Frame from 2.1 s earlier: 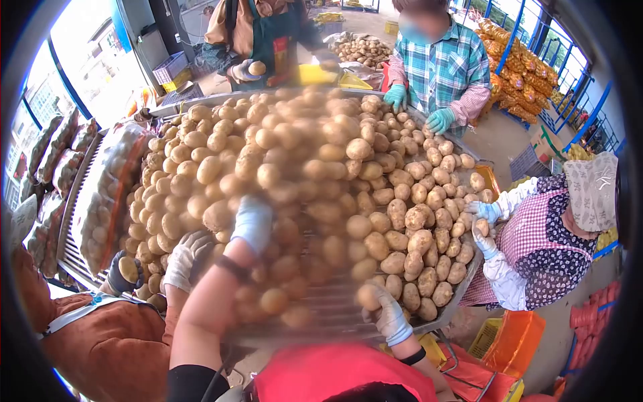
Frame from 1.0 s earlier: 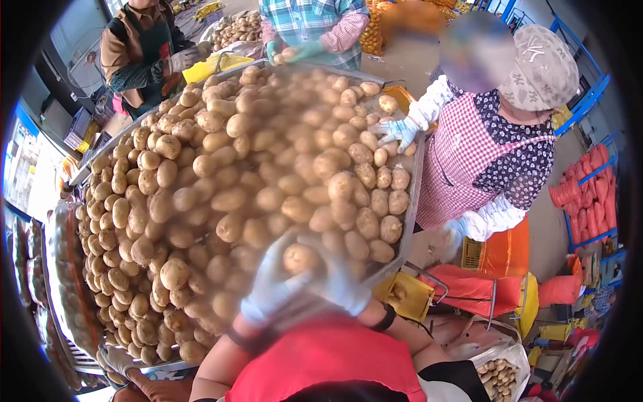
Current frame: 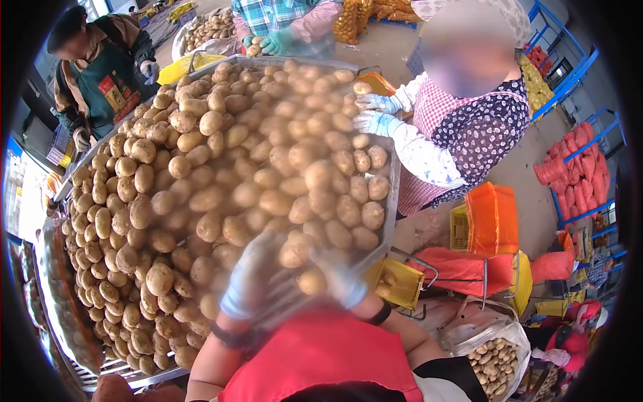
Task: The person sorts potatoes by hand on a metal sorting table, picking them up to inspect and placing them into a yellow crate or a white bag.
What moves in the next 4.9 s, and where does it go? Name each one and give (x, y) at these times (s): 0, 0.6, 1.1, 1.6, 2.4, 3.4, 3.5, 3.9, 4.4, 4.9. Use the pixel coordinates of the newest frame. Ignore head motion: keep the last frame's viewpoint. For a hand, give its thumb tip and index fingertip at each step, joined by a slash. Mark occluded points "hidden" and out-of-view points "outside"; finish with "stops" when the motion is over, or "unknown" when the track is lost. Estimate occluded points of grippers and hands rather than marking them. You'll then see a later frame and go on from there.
small round tan potato: (311, 282) (351, 236) hidden hidden hidden hidden hidden hidden hidden hidden
round tan potato: (294, 252) (347, 212) hidden hidden hidden hidden hidden hidden hidden hidden
left hand: (262, 250)/(274, 231) (284, 259)/(286, 244) (257, 246)/(259, 242) (231, 262)/(235, 255) (200, 315)/(174, 307) (195, 319)/(178, 306) (196, 316)/(176, 302) (199, 306)/(170, 294) stops
right hand: (310, 249)/(297, 245) (362, 209)/(347, 208) (437, 273)/(432, 269) (443, 261)/(444, 256) (216, 271)/(208, 261) (280, 203)/(279, 179) (276, 244)/(270, 221) (333, 180)/(321, 171) (280, 233)/(265, 214) (289, 140)/(298, 120)

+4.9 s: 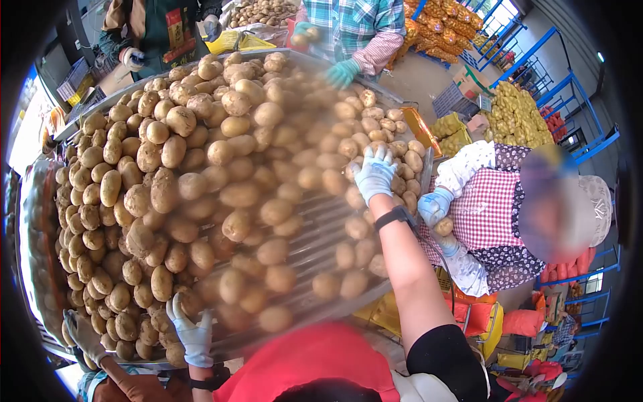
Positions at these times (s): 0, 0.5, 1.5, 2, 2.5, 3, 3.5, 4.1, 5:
pale yellow potato: hidden hidden hidden hidden hidden hidden hidden (334, 192) (402, 310)
left hand: (205, 313)/(177, 293) (203, 315)/(177, 293) (206, 316)/(178, 291) (208, 315)/(178, 290) (231, 327)/(191, 292) (306, 303)/(293, 256) (309, 218)/(301, 195) (271, 307)/(267, 286) (276, 305)/(276, 293)
right hand: (342, 168)/(357, 150) (221, 233)/(228, 213) (293, 235)/(289, 235) (261, 275)/(251, 258) (346, 246)/(349, 225) (339, 284)/(357, 253) (353, 221)/(353, 210) (334, 203)/(341, 180) (400, 302)/(405, 294)

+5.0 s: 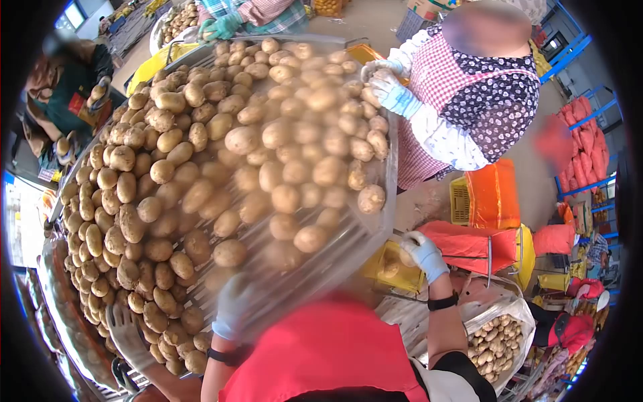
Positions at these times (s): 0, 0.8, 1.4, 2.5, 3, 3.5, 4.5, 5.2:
pale oval potato: hidden (309, 213) (322, 180) hidden hidden hidden hidden hidden
left hand: (256, 287)/(254, 275) (221, 282)/(217, 273) (234, 229)/(225, 211) (246, 265)/(249, 254) (244, 299)/(243, 287) (168, 285)/(140, 278) (232, 287)/(230, 267) (242, 327)/(240, 314)
right hand: (401, 242)/(406, 232) (321, 191)/(299, 202) (344, 204)/(322, 200) (382, 250)/(393, 231) (310, 215)/(315, 195) (278, 238)/(280, 221) (262, 286)/(252, 249) (293, 243)/(289, 223)

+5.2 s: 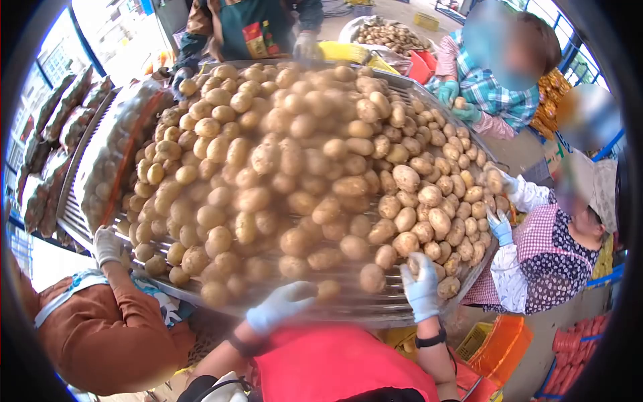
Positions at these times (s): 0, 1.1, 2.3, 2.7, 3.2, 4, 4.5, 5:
smooth tan potato: hidden hidden hidden hidden hidden (333, 286) (326, 302) (353, 301)
left hand: (312, 300)/(313, 289) (264, 203)/(268, 197) (236, 294)/(212, 275) (268, 283)/(263, 272) (187, 266)/(175, 258) (244, 234)/(269, 231) (316, 282)/(323, 270) (227, 200)/(220, 194)
right hand: (400, 271)/(408, 258) (311, 290)/(317, 276) (214, 249)/(206, 232) (273, 248)/(259, 234) (360, 272)/(361, 271) (333, 258)/(315, 267) (318, 281)/(311, 278) (347, 277)/(342, 269)

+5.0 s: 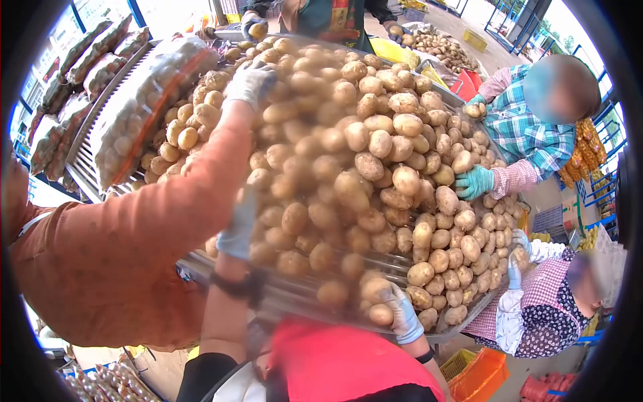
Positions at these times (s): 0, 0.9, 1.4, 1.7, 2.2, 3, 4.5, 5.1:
smooth tan potato: (381, 315) (389, 314) (405, 318) (436, 357) (413, 370) hidden hidden hidden
round tan potato: (376, 289) (391, 284) (408, 289) (452, 343) (423, 361) hidden hidden hidden
oval brown potato: hidden (341, 263) (365, 276) (437, 285) hidden hidden hidden hidden
oval golden potato: hidden hidden hidden hidden hidden hidden (303, 121) (356, 210)
left hand: (272, 186)/(264, 178) (329, 250)/(348, 258) (362, 266)/(373, 263) (449, 270)/(449, 279) (475, 253)/(472, 259) (294, 228)/(294, 220) (308, 122)/(309, 113) (339, 179)/(367, 199)
right hand: (382, 290)/(374, 280) (400, 296)/(381, 275) (416, 297)/(398, 284) (452, 349)/(447, 340) (429, 366)/(426, 361) (427, 318)/(435, 311) (390, 139)/(393, 121) (400, 233)/(390, 219)

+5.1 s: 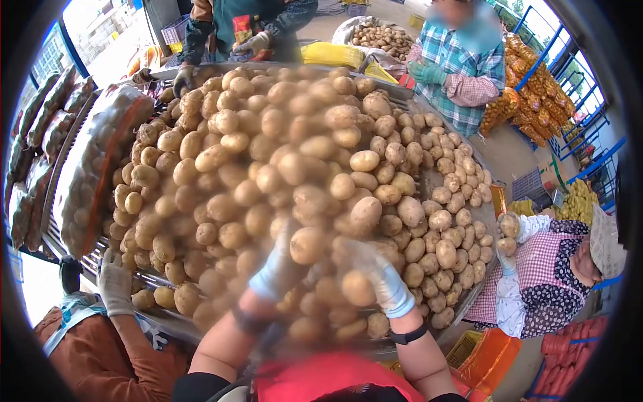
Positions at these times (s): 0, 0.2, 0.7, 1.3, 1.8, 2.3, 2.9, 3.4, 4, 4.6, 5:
round golden potato: (359, 287) (345, 308) (349, 315) (351, 310) (357, 312) (367, 317) (388, 324) (418, 385) hidden hidden hidden
oval golden potato: (307, 245) (329, 278) (337, 283) (340, 279) (349, 281) (364, 283) (393, 288) (436, 371) (419, 382) hidden hidden
large oval tan potato: hidden hidden hidden hidden hidden (296, 156) (322, 234) (416, 294) (451, 340) (453, 358) (425, 392)
left hand: (282, 217)/(316, 231) (323, 274)/(330, 260) (318, 260)/(332, 265) (305, 244)/(312, 252) (289, 218)/(285, 203) (294, 173)/(292, 138) (297, 227)/(333, 224) (410, 302)/(412, 278) (434, 359)/(463, 317) (446, 371)/(454, 340) (458, 337)/(449, 330)
right hand: (357, 261)/(345, 247) (332, 284)/(326, 265) (336, 296)/(337, 270) (339, 295)/(342, 266) (353, 291)/(344, 269) (366, 292)/(361, 276) (415, 290)/(380, 288) (438, 374)/(429, 368) (440, 367)/(426, 352) (437, 370)/(469, 351) (441, 389)/(439, 378)

